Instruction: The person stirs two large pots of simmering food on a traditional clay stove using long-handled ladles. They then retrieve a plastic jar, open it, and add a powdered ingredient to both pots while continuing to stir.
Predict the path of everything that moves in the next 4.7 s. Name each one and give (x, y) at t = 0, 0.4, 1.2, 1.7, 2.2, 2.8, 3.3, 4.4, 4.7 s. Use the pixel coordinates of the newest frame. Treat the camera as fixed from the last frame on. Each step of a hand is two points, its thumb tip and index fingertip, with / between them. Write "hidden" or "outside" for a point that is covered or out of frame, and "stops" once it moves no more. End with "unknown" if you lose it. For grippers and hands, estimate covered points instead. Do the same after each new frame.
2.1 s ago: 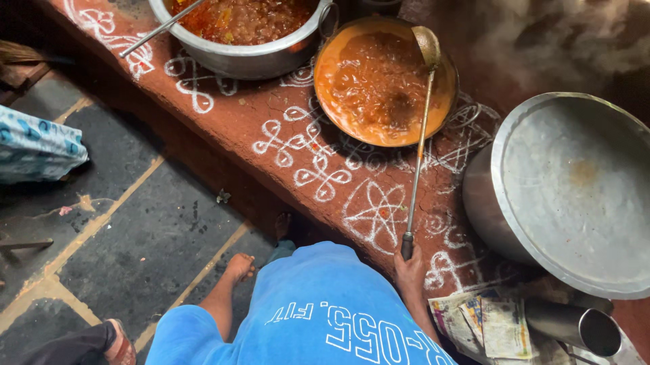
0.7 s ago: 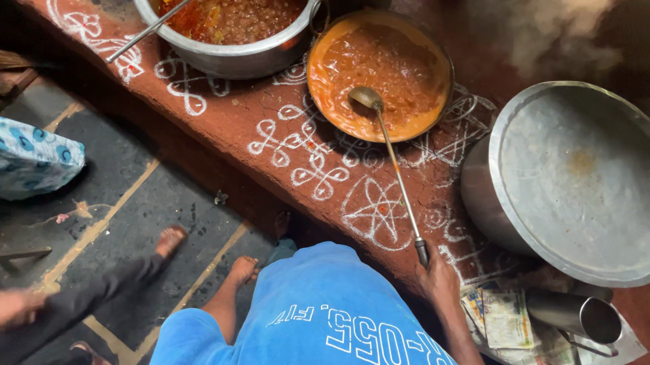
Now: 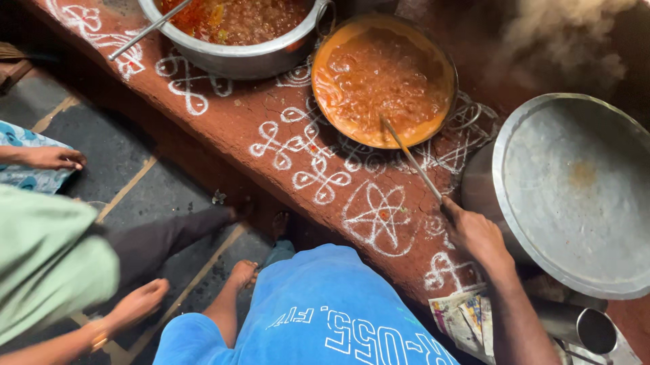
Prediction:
long steel ladle with black handle: (418, 167) (413, 154) (416, 131) (419, 131) (408, 161) (379, 156) (378, 160) (413, 163) (427, 155)
left hand: (263, 256)/(264, 263) (259, 255)/(260, 263) (254, 246)/(254, 253) (254, 244)/(255, 249) (255, 241)/(255, 251) (250, 246)/(250, 254) (247, 248)/(247, 253) (253, 250)/(253, 255) (255, 249)/(255, 254)
right hand: (443, 219)/(445, 197) (434, 211)/(435, 188) (430, 192)/(431, 171) (419, 201)/(427, 182) (408, 209)/(412, 194) (393, 197)/(386, 195) (396, 206)/(388, 194) (410, 237)/(415, 212) (411, 244)/(427, 216)

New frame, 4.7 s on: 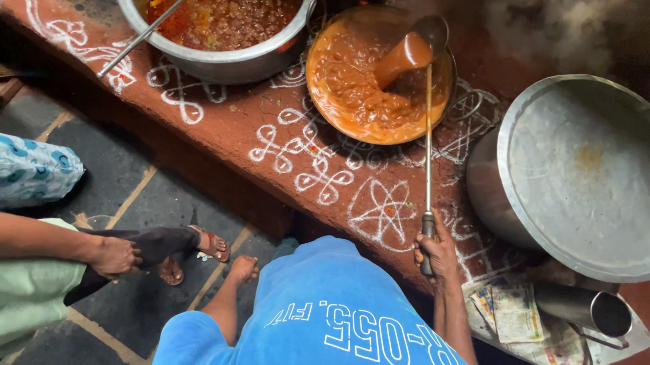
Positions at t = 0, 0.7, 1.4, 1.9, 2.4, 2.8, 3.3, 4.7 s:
long steel ladle with black handle: (429, 147) (399, 145) (410, 110) (389, 93) (381, 94) (368, 99) (360, 110) (357, 134)
left hand: (262, 252)/(263, 257) (263, 254)/(264, 261) (260, 254)/(261, 260) (245, 260)/(247, 266) (244, 257)/(247, 263) (246, 258)/(249, 264) (251, 260)/(253, 265) (260, 261)/(262, 268)
right hand: (417, 239)/(432, 209) (402, 247)/(416, 222) (396, 201)/(409, 177) (375, 169)/(393, 148) (372, 172)/(384, 149) (365, 177)/(375, 154) (363, 191)/(369, 168) (373, 218)/(378, 189)

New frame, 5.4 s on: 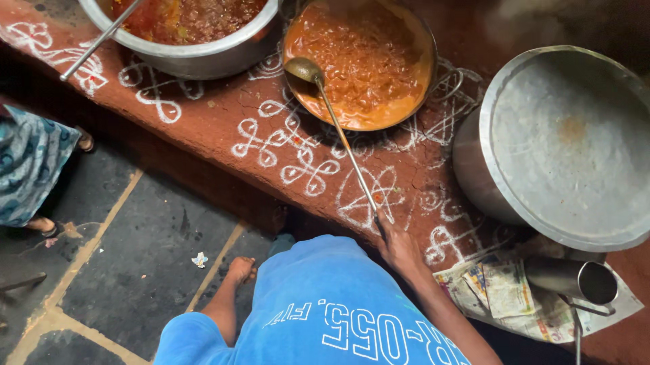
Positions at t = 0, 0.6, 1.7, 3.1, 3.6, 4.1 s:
long steel ladle with black handle: (347, 148) (394, 170) (421, 71) (421, 184) (377, 199) (342, 168)
left hand: (259, 252)/(261, 259) (262, 252)/(264, 262) (246, 251)/(249, 257) (340, 236)/(339, 240) (385, 248)/(393, 265) (368, 220)/(368, 228)
right hand: (381, 240)/(381, 209) (462, 251)/(439, 226) (460, 138)/(449, 114) (415, 266)/(430, 244) (377, 275)/(379, 253) (358, 235)/(355, 243)

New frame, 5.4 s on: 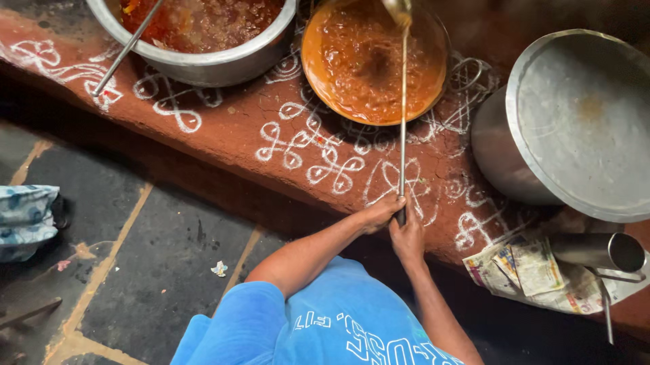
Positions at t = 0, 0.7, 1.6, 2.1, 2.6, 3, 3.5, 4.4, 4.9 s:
long steel ladle with black handle: (404, 109) (412, 120) (411, 117) (402, 127) (401, 118) (403, 125) (405, 128) (396, 119) (565, 138)
left hand: (408, 198)/(412, 204) (414, 224)/(417, 226) (418, 226)/(415, 233) (418, 218)/(413, 225) (413, 221)/(404, 224) (416, 223)/(410, 228) (414, 225)/(406, 230) (362, 221)/(363, 226) (359, 213)/(359, 219)
right hand: (395, 218)/(409, 189) (396, 235)/(413, 209) (406, 235)/(420, 207) (411, 224)/(415, 201) (407, 225)/(407, 203) (410, 228)/(409, 210) (407, 230)/(405, 218) (385, 232)/(389, 240) (520, 224)/(523, 233)

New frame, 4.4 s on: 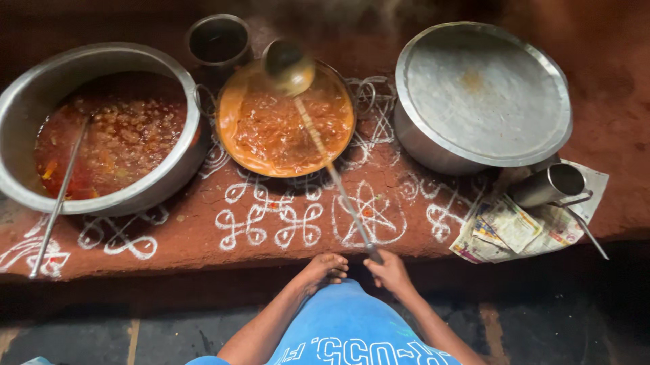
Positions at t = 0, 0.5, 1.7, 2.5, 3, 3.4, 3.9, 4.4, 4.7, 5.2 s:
long steel ladle with black handle: (325, 157) (466, 110) (484, 138) stops
left hand: (341, 259)/(345, 262) (335, 253)/(339, 258) (444, 327)/(440, 327) outside outside outside outside outside outside outside
right hand: (364, 260)/(371, 265) (469, 196)/(476, 202) outside outside outside outside outside outside outside outside

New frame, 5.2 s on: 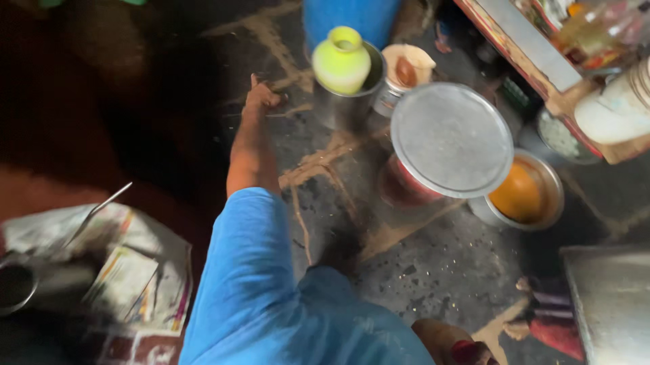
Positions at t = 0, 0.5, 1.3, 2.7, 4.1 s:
plastic jar of brown powder: (445, 343) outside outside outside outside
red jar lid: (471, 353) outside outside outside outside
left hand: (293, 96)/(280, 78) (289, 147)/(278, 116) outside outside outside
right hand: (440, 326)/(471, 322) outside/(451, 352) outside outside outside

